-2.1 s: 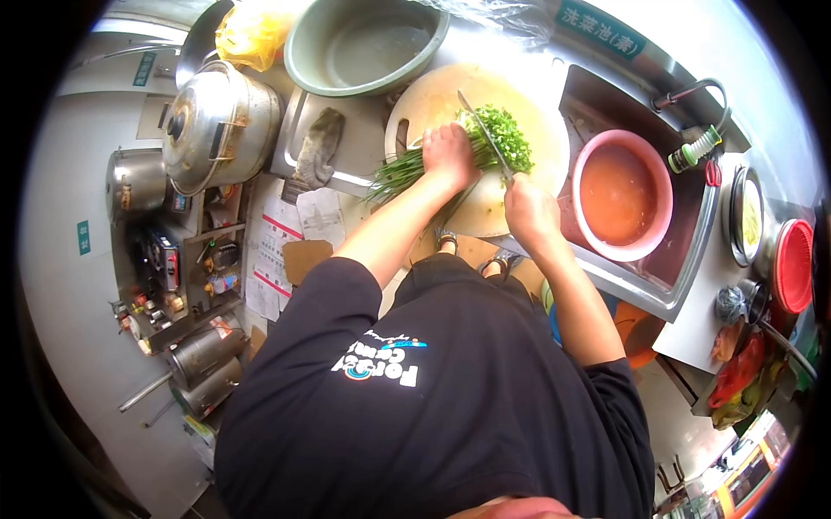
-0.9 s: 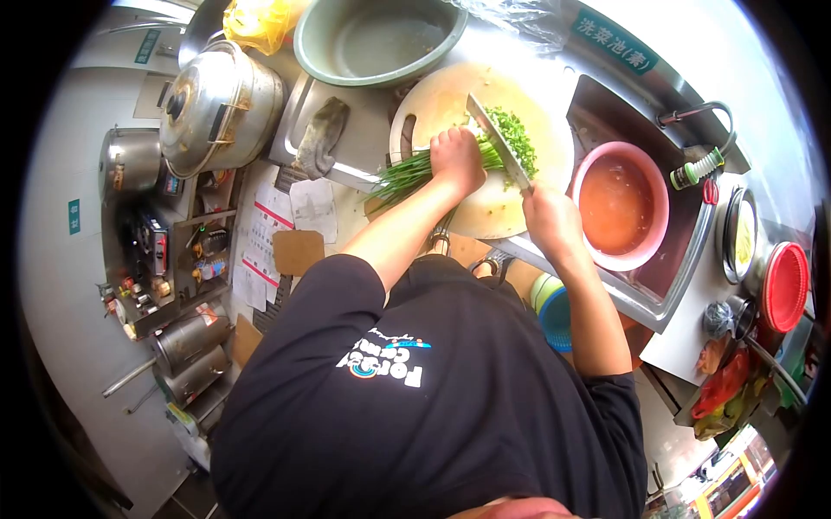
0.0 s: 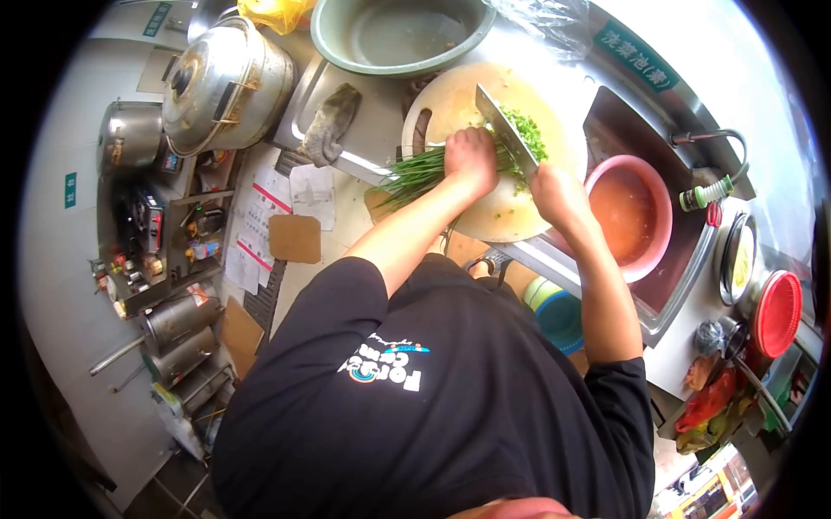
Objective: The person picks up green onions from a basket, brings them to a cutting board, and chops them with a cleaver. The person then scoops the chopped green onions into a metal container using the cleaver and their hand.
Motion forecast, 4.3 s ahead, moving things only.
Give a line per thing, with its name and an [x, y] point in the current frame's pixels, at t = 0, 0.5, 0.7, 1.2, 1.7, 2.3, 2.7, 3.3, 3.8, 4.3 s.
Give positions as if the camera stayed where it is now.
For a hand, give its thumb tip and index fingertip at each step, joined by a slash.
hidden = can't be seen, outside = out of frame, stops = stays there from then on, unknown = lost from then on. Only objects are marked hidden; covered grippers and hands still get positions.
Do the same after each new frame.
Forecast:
steel cleaver: [506, 130] [513, 129] [517, 156] [511, 128] [492, 124] [515, 137] [507, 141] [496, 119] [491, 124] [512, 150]
right hand: [537, 178]/[540, 185] [541, 184]/[546, 192] [539, 208]/[544, 215] [529, 178]/[535, 184] [515, 175]/[518, 181] [528, 192]/[535, 199] [532, 200]/[534, 202] [525, 166]/[526, 168] [522, 170]/[524, 174] [538, 201]/[543, 207]

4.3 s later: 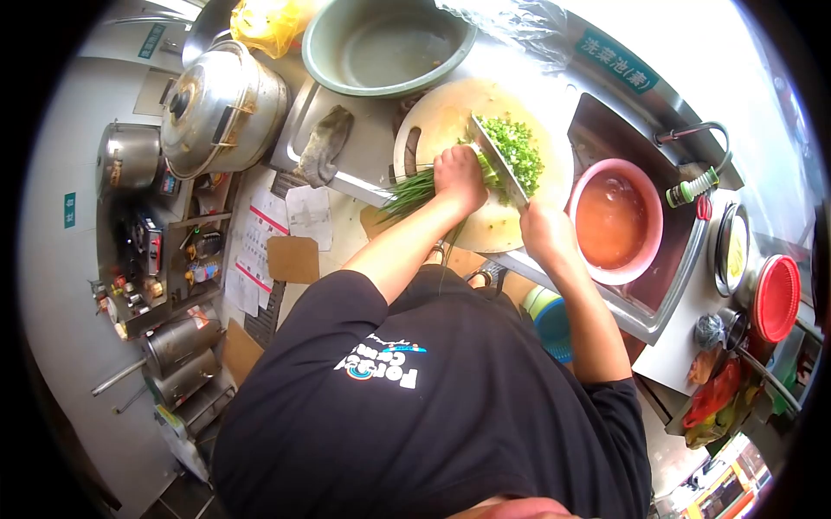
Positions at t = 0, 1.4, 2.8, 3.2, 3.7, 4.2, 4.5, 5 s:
steel cleaver: [499, 162] [497, 142] [476, 134] [492, 138] [488, 161] [492, 155] [480, 152] [497, 143]
left hand: [480, 186]/[466, 155] [485, 186]/[476, 153] [492, 206]/[462, 149] [476, 189]/[459, 156] [475, 186]/[460, 157] [479, 190]/[462, 161] [477, 182]/[461, 158] [480, 181]/[468, 153]
right hand: [526, 209]/[532, 215] [515, 189]/[523, 196] [504, 181]/[505, 183] [516, 189]/[524, 194] [513, 212]/[517, 214] [518, 204]/[524, 211] [504, 198]/[510, 205] [516, 193]/[525, 201]

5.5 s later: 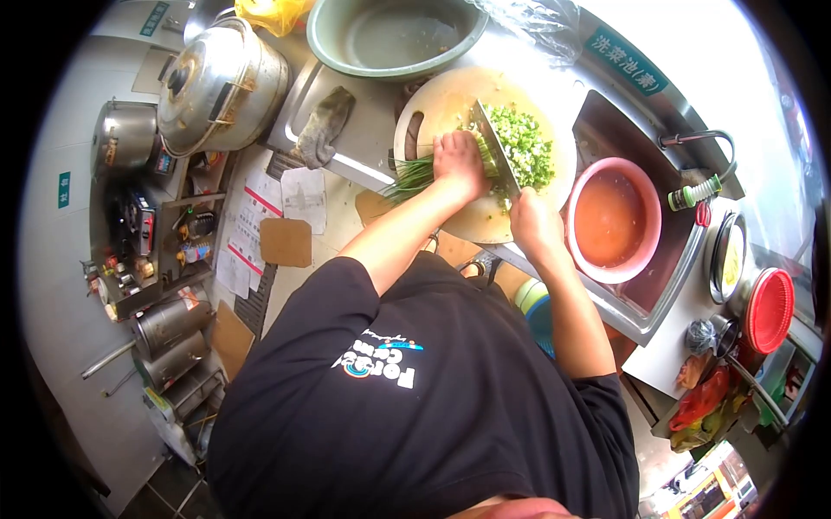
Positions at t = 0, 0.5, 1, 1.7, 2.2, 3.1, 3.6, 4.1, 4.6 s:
steel cleaver: [496, 148] [484, 120] [488, 141] [493, 146] [473, 120] [487, 126] [491, 145] [478, 123] [478, 136]
right hand: [518, 201]/[524, 209] [504, 167]/[511, 173] [510, 190]/[514, 195] [513, 195]/[521, 203] [497, 171]/[501, 174] [508, 174]/[515, 182] [510, 194]/[518, 201] [501, 168]/[507, 175] [501, 183]/[506, 188]

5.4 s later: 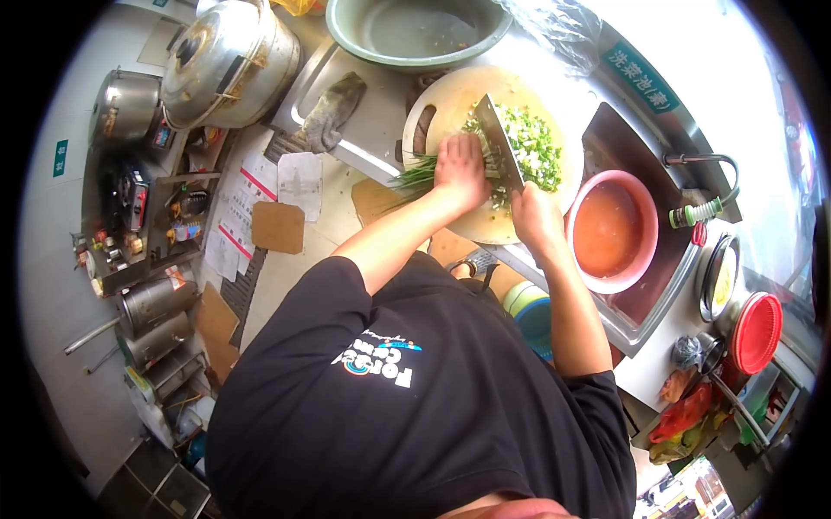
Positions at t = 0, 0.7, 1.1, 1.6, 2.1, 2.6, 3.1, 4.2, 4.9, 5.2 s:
steel cleaver: [499, 143] [499, 147] [484, 125] [498, 143] [490, 134] [499, 143] [494, 123] [497, 131] stops
left hand: [480, 175]/[472, 137] [479, 172]/[473, 138] [476, 169]/[470, 139] [481, 172]/[476, 134] [479, 174]/[473, 138] [478, 170]/[474, 136] [476, 169]/[477, 136] [478, 173]/[476, 137] [481, 172]/[471, 152] [480, 171]/[472, 162]
right hand: [516, 193]/[524, 200] [519, 196]/[528, 203] [501, 174]/[508, 181] [513, 192]/[521, 199] [506, 181]/[513, 187] [518, 192]/[525, 198] [510, 170]/[516, 177] [513, 182]/[521, 190] unknown

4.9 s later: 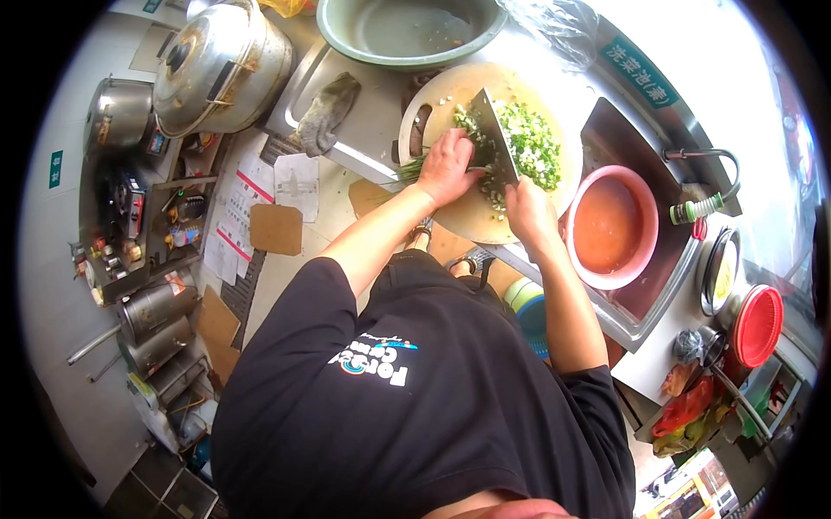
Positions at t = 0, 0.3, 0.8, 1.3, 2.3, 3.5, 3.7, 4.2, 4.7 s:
steel cleaver: [494, 135] [494, 137] [485, 120] [475, 129] [496, 155] [492, 148] [485, 154] [489, 136] [485, 152]
left hand: [479, 171]/[469, 152] [478, 171]/[470, 162] [477, 170]/[470, 162] [478, 172]/[470, 163] [478, 177]/[477, 169] stops

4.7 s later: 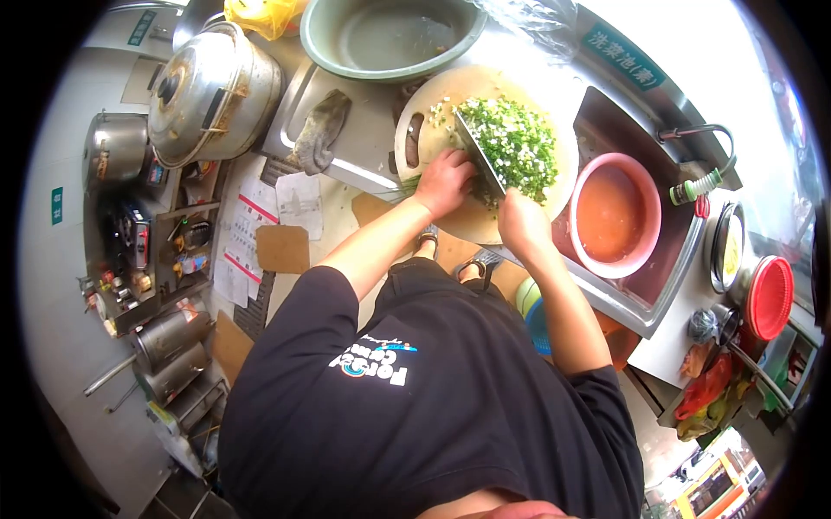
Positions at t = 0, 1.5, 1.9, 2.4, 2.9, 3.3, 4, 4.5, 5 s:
steel cleaver: [479, 154] [481, 141] [467, 134] [479, 146] [479, 154] [482, 141] [476, 149] [477, 144] [473, 141]
right hand: [503, 201]/[509, 206] [502, 188]/[509, 193] [491, 181]/[497, 186] [496, 193]/[504, 196] [498, 200]/[505, 204] [502, 189]/[510, 193] [496, 195]/[504, 199] stops

